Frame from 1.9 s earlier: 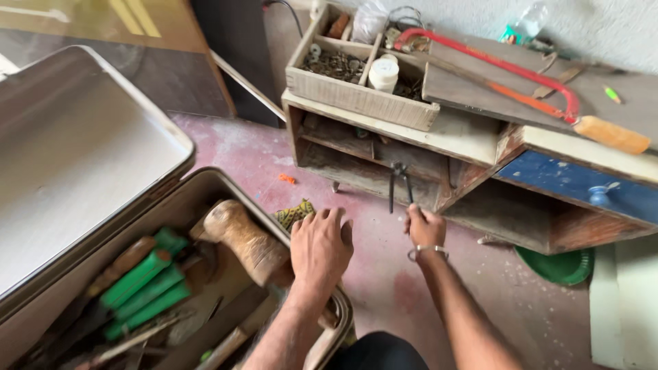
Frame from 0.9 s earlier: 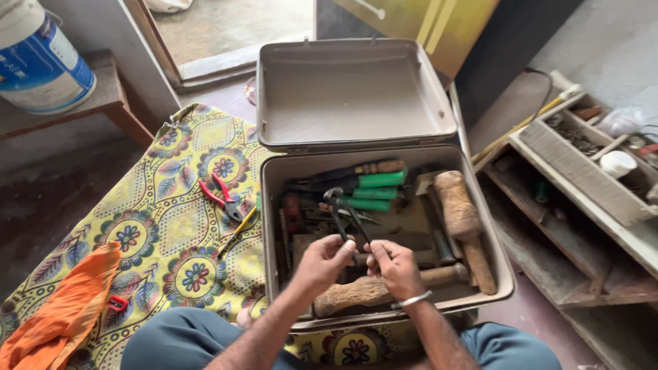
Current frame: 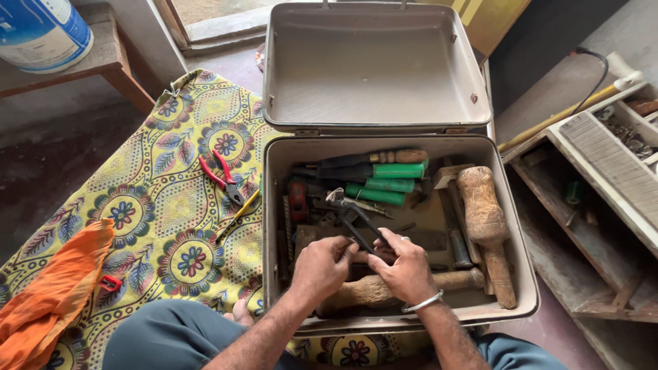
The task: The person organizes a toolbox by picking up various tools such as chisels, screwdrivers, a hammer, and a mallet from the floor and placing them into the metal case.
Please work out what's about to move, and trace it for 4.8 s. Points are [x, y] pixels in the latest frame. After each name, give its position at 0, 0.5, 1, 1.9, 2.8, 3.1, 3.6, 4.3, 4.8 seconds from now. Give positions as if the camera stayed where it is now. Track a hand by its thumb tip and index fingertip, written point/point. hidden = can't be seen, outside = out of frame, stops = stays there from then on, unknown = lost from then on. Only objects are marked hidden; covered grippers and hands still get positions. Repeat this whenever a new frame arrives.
black metal pincers: [355, 218] [354, 215] [362, 211] [358, 205] stops
small wooden-handled saw: hidden hidden hidden hidden hidden [586, 218] [600, 231] [580, 227] [366, 188]
left hand: [353, 246]/[350, 250] [292, 213]/[286, 204] [288, 214]/[288, 204] [523, 274]/[529, 257] [582, 251]/[576, 237] [580, 245]/[579, 228] [577, 248]/[572, 238] [580, 248]/[593, 227] [316, 210]/[328, 200]
right hand: [368, 258]/[379, 227] [369, 237]/[374, 204] [372, 227]/[379, 204] [539, 239]/[536, 229] [593, 229]/[602, 233] [578, 214]/[606, 219] [590, 242]/[585, 254] [589, 316]/[567, 304] [425, 261]/[418, 253]

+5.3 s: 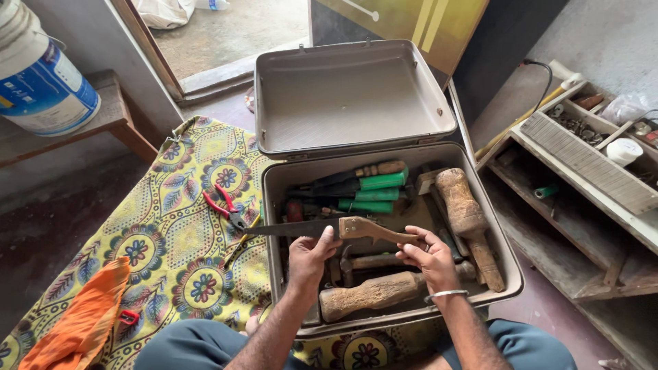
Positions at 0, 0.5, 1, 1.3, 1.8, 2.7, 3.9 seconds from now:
small wooden-handled saw: [342, 228] [339, 232] [340, 232] [340, 232] [342, 233] [355, 245] [364, 241]
left hand: [329, 230]/[336, 239] [330, 235]/[334, 242] [330, 236]/[333, 244] [331, 237]/[334, 245] [335, 241]/[338, 246] [343, 246]/[342, 246] [286, 217]/[282, 214]
right hand: [407, 245]/[406, 228] [403, 246]/[405, 231] [403, 245]/[406, 229] [402, 245]/[406, 229] [406, 240]/[408, 230] [372, 269]/[377, 240] [381, 266]/[386, 239]

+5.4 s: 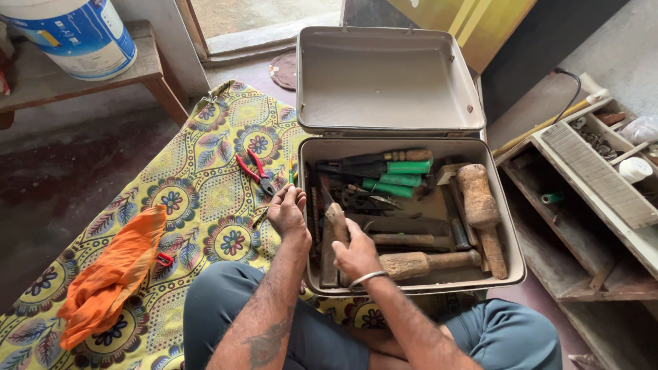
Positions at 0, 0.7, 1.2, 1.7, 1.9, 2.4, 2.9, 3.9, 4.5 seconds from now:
small wooden-handled saw: [333, 213] [317, 223] [315, 224] [332, 218] [360, 206] [404, 246] [397, 248] [400, 247] [402, 243]
left hand: [292, 187]/[290, 184] [294, 187]/[292, 184] [295, 188]/[293, 185] [296, 187]/[294, 184] [295, 187]/[294, 185] [296, 189]/[294, 186] [298, 187]/[297, 184] [328, 197]/[328, 193] [376, 208]/[373, 198]
right hand: [335, 242]/[342, 217] [313, 255]/[321, 226] [316, 261]/[322, 245] [332, 255]/[332, 244] [383, 246]/[380, 230] [442, 249]/[438, 245] [423, 258]/[426, 241] [422, 254]/[428, 236] [427, 237]/[433, 227]

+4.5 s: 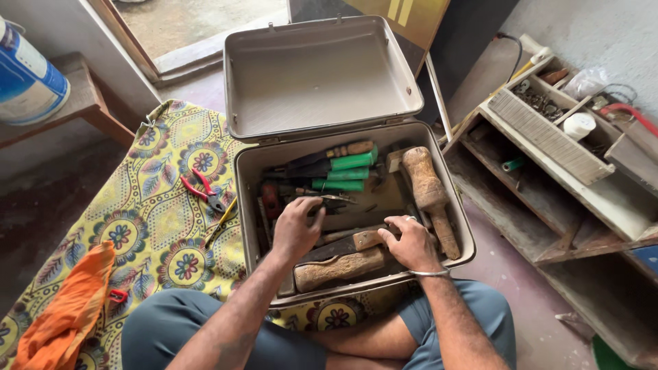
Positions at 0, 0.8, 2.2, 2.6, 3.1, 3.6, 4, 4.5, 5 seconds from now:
wide flat blade with green handle: [331, 164] [331, 164] [339, 171] [362, 205] [360, 201] [403, 205] [388, 205] [377, 208] [349, 207]
file with wooden handle: [327, 153] [327, 153] [337, 160] [350, 189] [336, 157] [332, 179] [322, 176] hidden hidden
left hand: [323, 211]/[319, 201] [358, 176]/[357, 146] [343, 185]/[343, 152] [359, 212]/[372, 181] [351, 158]/[356, 144] [342, 186]/[347, 171] [336, 182]/[347, 170] [338, 199]/[332, 197] [311, 197]/[305, 195]
right hand: [380, 231]/[387, 220] [378, 216]/[383, 207] [382, 211]/[385, 205] [387, 205]/[400, 191] [406, 197]/[403, 195] [457, 195]/[462, 189] [444, 191]/[443, 185] [433, 192]/[430, 190] [385, 211]/[396, 204]

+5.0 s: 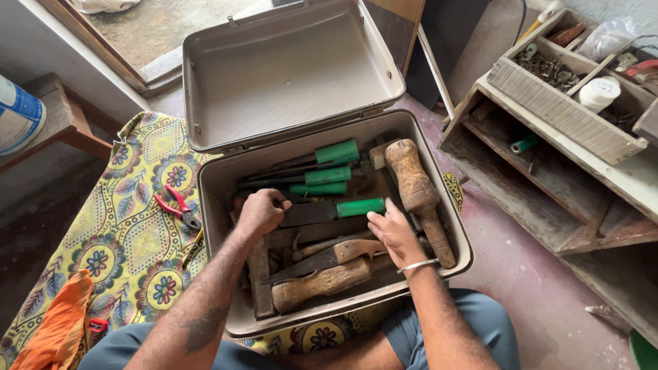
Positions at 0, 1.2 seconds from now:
left hand: [290, 206]/[284, 204] [292, 223]/[294, 199]

